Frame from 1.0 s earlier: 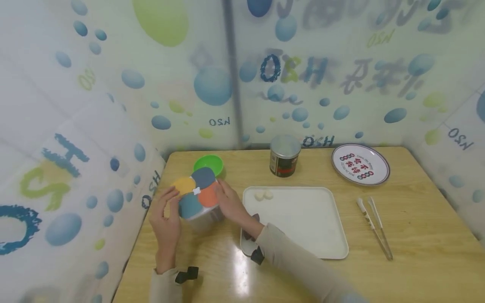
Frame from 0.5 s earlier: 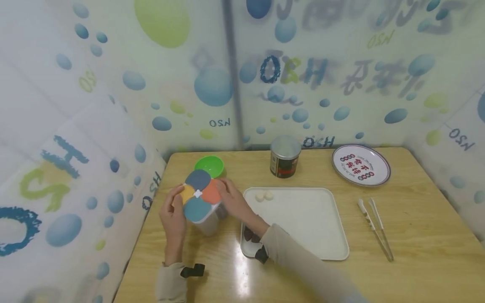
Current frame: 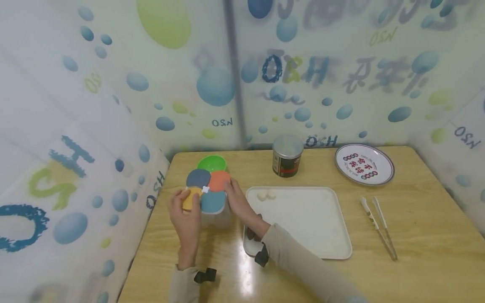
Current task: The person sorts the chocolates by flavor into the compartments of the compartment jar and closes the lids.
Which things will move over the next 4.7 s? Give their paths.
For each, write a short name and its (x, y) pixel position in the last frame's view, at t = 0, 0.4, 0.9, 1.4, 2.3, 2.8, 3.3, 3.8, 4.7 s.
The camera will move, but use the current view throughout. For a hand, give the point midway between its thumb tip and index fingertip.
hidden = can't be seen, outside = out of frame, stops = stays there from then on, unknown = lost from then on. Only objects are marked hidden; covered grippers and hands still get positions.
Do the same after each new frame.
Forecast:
white tongs: (380, 226) (380, 226) (380, 226) (380, 226) (380, 226) (380, 226) (377, 220) (374, 210) (294, 193)
left hand: (190, 193) (213, 201) (196, 189) (193, 187) stops
right hand: (223, 177) (222, 178) (220, 178) (238, 178) (324, 191) (376, 209) (377, 225) (370, 213) (294, 193)

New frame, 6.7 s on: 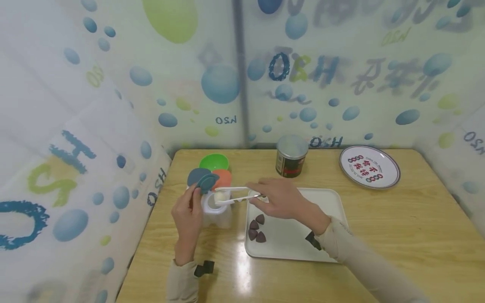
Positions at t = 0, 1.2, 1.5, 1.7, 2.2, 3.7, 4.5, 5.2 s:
white tongs: (246, 194) (284, 192) (286, 193) (284, 190) (279, 188) (291, 195) (259, 191) (258, 195)
white chocolate: (265, 197) (265, 197) (265, 197) (265, 197) (263, 196) (265, 195) (226, 191) hidden
right hand: (245, 194) (278, 192) (281, 193) (280, 190) (273, 187) (285, 195) (257, 193) (257, 199)

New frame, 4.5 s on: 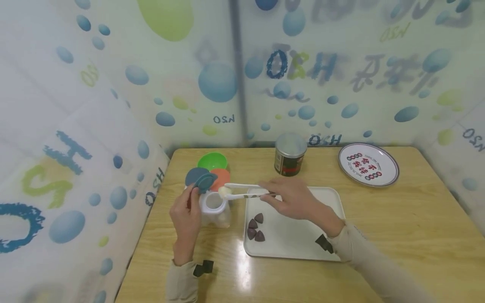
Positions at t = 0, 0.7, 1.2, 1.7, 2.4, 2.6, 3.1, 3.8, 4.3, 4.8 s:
white tongs: (255, 191) (254, 196) (282, 215) (294, 216) (396, 222) (392, 225) (390, 237) stops
left hand: (192, 188) (192, 187) (192, 187) (193, 188) (195, 190) (197, 191) (201, 204) (202, 204) (187, 193) (199, 194)
right hand: (256, 192) (255, 198) (278, 215) (294, 214) (394, 223) (389, 232) (361, 202) (220, 184) (214, 174) (220, 180)

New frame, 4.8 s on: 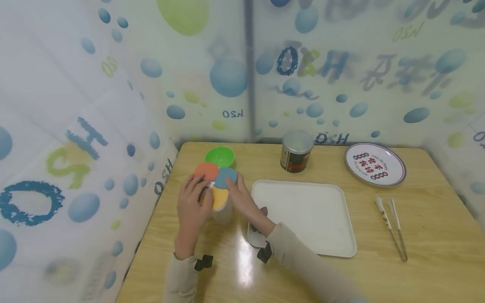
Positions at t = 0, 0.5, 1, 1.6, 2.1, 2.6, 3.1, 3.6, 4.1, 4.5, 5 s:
white tongs: (392, 227) (392, 227) (392, 227) (392, 227) (392, 227) (403, 220) (400, 212) (362, 211) (304, 223) (293, 229) (290, 229)
left hand: (207, 185) (217, 193) (201, 183) stops
right hand: (227, 172) (226, 169) (251, 168) (334, 184) (395, 209) (389, 229) (392, 224) (355, 221) (299, 230) (287, 232) (285, 232)

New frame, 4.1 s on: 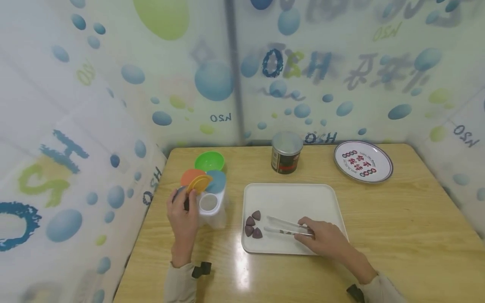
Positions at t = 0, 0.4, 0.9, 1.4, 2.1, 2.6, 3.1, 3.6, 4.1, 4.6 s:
white tongs: (294, 230) (284, 234) (282, 235) (284, 225) (245, 202) (242, 202) (269, 209) (280, 219) stops
dark triangular chocolate: (257, 233) (257, 233) (256, 233) (256, 220) (215, 194) hidden hidden hidden hidden hidden
right hand: (293, 232) (280, 235) (279, 235) (282, 228) (244, 207) (242, 206) (266, 212) (276, 220) stops

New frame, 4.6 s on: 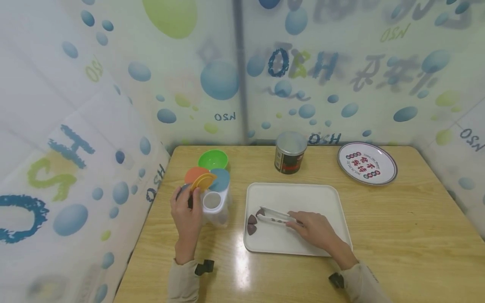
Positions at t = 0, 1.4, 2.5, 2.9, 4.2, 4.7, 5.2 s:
white tongs: (285, 220) (241, 201) (274, 215) (276, 218) (277, 214) (260, 200) (241, 201)
dark triangular chocolate: (261, 212) (211, 196) hidden hidden hidden hidden hidden
dark triangular chocolate: (252, 220) (252, 220) (252, 220) (252, 220) (250, 208) (230, 192) (211, 196)
right hand: (283, 220) (240, 203) (270, 219) (273, 220) (274, 214) (258, 204) (239, 204)

